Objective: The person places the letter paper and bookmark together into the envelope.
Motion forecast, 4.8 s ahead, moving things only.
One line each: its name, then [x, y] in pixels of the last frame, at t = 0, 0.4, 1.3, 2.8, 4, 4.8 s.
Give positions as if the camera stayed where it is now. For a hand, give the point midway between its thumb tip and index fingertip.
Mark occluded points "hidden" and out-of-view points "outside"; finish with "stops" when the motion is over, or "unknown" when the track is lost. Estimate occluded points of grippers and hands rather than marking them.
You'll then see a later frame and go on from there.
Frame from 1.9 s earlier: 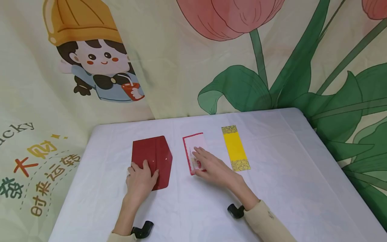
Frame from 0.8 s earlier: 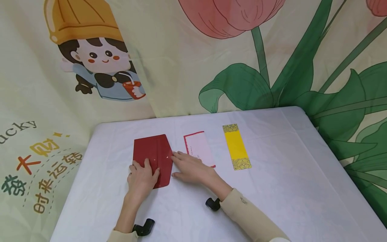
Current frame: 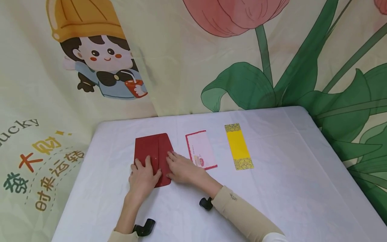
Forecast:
left hand: [145, 164] [149, 165] [152, 173] stops

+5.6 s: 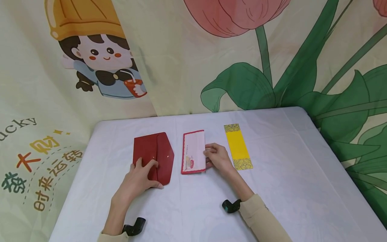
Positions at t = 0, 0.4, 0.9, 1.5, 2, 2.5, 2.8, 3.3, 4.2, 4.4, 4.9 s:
white letter paper with red border: [193, 152] [190, 152] [183, 153] [177, 154] [173, 155] [170, 155] [168, 155] [166, 156] [163, 156] stops
right hand: [194, 148] [190, 148] [183, 148] [177, 151] [173, 151] [170, 151] [168, 151] [164, 151] [159, 153] [157, 153] [155, 154]

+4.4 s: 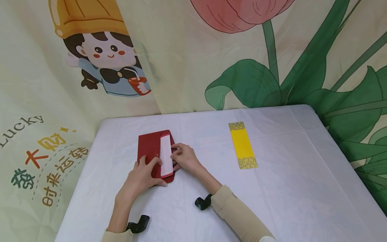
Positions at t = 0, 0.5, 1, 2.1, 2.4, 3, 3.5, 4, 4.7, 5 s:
right hand: [161, 151] [159, 152] [156, 153] [152, 155] [153, 155] [163, 154] [186, 152] [206, 153] [218, 150] [226, 147]

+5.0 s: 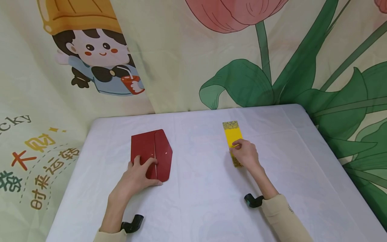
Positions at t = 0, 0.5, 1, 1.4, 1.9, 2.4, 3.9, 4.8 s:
yellow bookmark with patterned ends: [235, 141] [236, 143] [235, 143] [234, 144] [231, 144] [227, 144] [203, 148] [193, 150]
right hand: [221, 146] [227, 146] [227, 146] [229, 144] [228, 145] [224, 144] [202, 147] [192, 149]

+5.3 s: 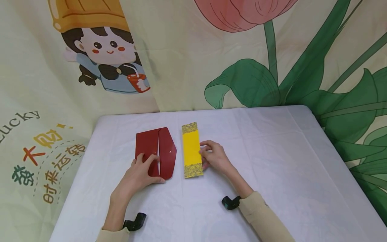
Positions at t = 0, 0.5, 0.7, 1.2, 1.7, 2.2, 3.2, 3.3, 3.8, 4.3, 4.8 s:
yellow bookmark with patterned ends: [192, 149] [186, 150] [183, 150] [177, 151] [173, 150] [170, 152] [168, 152] [168, 152] [166, 152] stops
right hand: [190, 148] [184, 148] [181, 148] [175, 148] [171, 148] [168, 149] [166, 150] [165, 150] [163, 151] [162, 153] [159, 154]

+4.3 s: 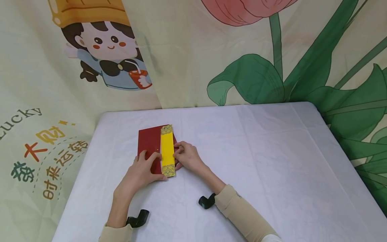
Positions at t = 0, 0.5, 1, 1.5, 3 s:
right hand: [164, 150] [161, 151] [158, 151] [155, 152] [156, 154]

